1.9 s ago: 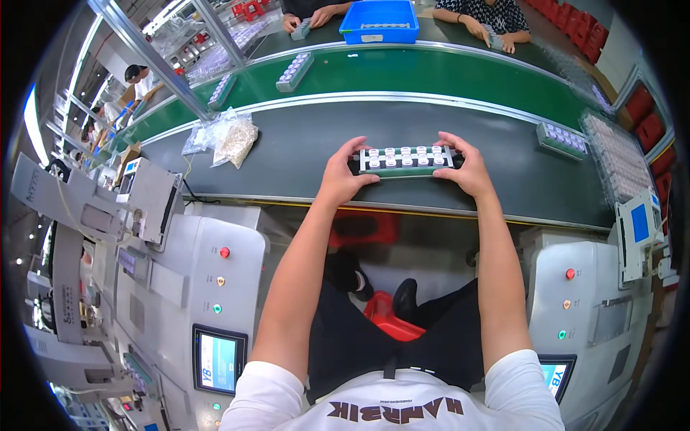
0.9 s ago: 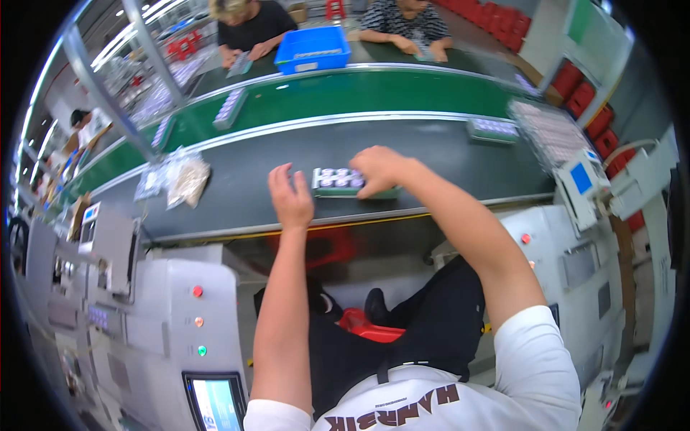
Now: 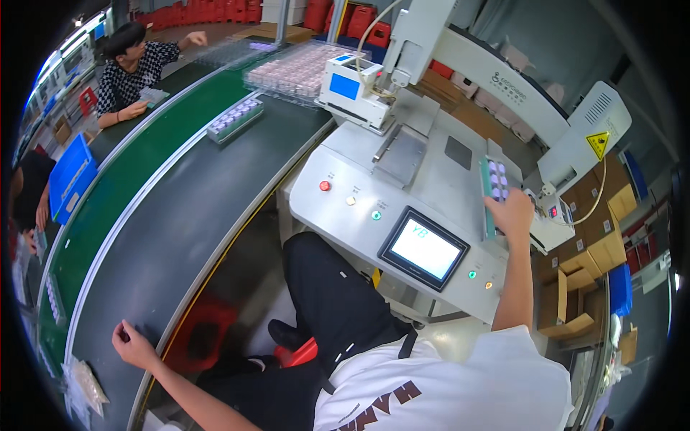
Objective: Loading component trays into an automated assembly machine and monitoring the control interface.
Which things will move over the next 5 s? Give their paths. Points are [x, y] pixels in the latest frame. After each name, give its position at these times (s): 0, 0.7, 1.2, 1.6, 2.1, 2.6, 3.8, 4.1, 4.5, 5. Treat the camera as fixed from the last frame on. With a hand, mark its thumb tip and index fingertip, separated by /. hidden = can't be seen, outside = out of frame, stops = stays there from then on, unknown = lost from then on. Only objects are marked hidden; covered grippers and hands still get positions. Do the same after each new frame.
green tray of purple components: [495, 194] [509, 215] [509, 216] [508, 204] stops
left hand: [122, 320]/[120, 323] [120, 325]/[119, 328] [120, 326]/[119, 328] [119, 325]/[118, 328] [118, 326]/[117, 327] [117, 324]/[116, 326] [123, 330]/[122, 332] [133, 319]/[133, 322] stops
right hand: [487, 202]/[506, 201] [503, 216]/[519, 217] [501, 216]/[518, 217] [475, 265]/[483, 260] [458, 302]/[471, 280] [457, 289]/[467, 286] [283, 339]/[280, 338] [288, 339]/[279, 334] [286, 339]/[277, 332] [285, 340]/[273, 334]

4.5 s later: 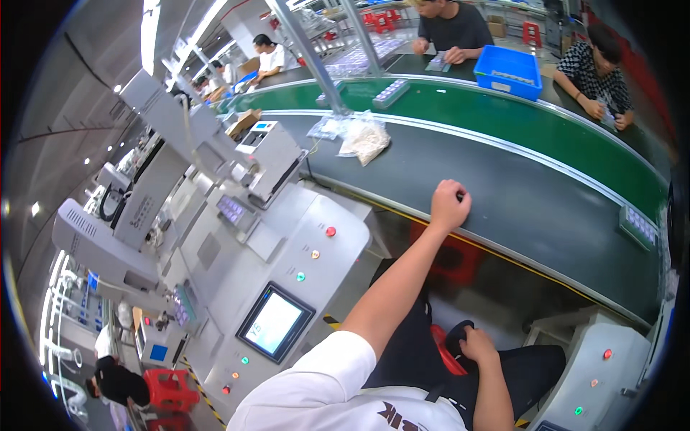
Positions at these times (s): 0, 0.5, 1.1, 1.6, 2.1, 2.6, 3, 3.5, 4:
green tray of purple components: [638, 227] [638, 227] [638, 227] [638, 227] [638, 227] [643, 232] [636, 224] [580, 219] [520, 215]
left hand: [467, 193]/[462, 195] [469, 197]/[465, 198] [471, 195]/[468, 196] [463, 196]/[461, 196] [464, 197]/[461, 199] [478, 199]/[473, 195] [474, 199]/[468, 193] [488, 204]/[476, 192] [491, 221]/[489, 191]
right hand: [461, 342]/[467, 333] [461, 342]/[466, 329] [463, 342]/[467, 332] [459, 343]/[460, 334] [468, 329]/[471, 320] [627, 224]/[631, 206] [625, 238]/[631, 206] [559, 226]/[567, 205] [539, 239]/[552, 197]

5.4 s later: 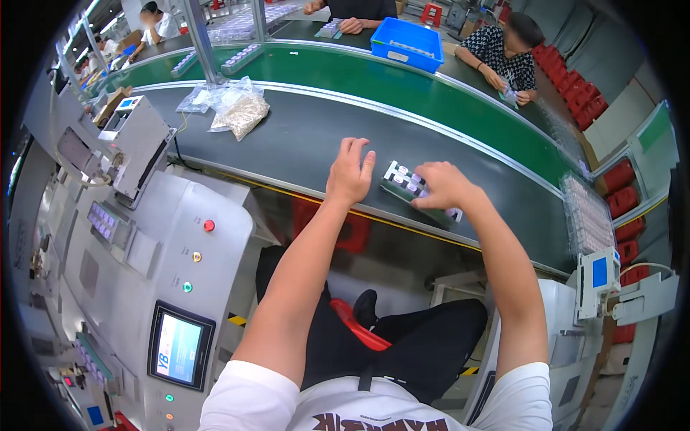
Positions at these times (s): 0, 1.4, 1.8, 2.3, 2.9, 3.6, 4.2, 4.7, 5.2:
green tray of purple components: [420, 194] [570, 349] [569, 348] [571, 345] stops
left hand: [372, 153]/[366, 142] [367, 155]/[358, 162] [368, 158]/[359, 162] [365, 158]/[356, 161] stops
right hand: [417, 202]/[423, 181] [580, 336]/[577, 350] [582, 334]/[580, 346] [593, 333]/[581, 352] [562, 362]/[573, 362] [571, 343]/[589, 345] [565, 370]/[576, 360] [565, 370]/[576, 362] [513, 371]/[526, 355]

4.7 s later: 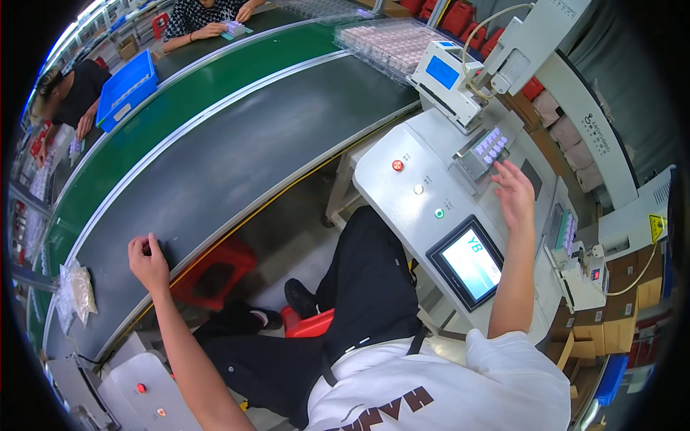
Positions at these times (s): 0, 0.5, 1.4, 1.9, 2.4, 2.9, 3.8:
right hand: [502, 179]/[506, 160] [448, 232]/[444, 210] [305, 278]/[305, 272] [308, 292]/[304, 290] stops

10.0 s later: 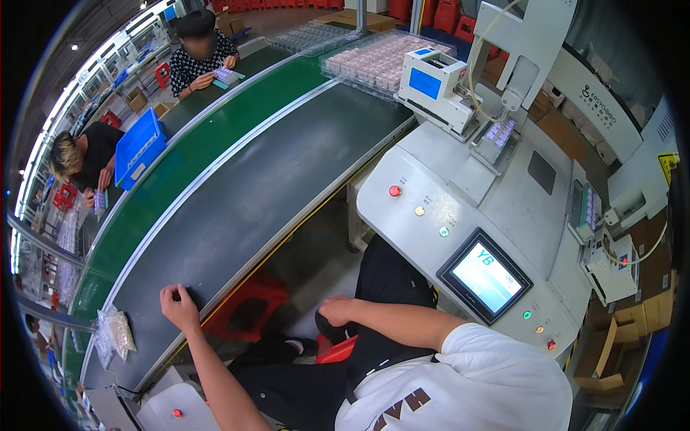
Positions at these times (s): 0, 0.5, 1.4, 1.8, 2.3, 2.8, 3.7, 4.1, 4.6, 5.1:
green tray of purple components: hidden hidden outside outside outside outside [122, 268] [116, 213] [144, 204] [144, 204]
left hand: [179, 286]/[177, 290] [179, 284]/[179, 289] [176, 291]/[178, 296] outside outside outside [103, 283]/[117, 283] [111, 216]/[111, 224] [152, 222]/[133, 213] outside
right hand: [335, 318]/[330, 317] [335, 317]/[330, 316] [339, 305]/[332, 302] [334, 311]/[325, 307] [334, 312]/[325, 307] [333, 315]/[329, 310] [335, 319]/[329, 315] [324, 320]/[319, 316] [331, 318]/[326, 313] [331, 316]/[322, 310]

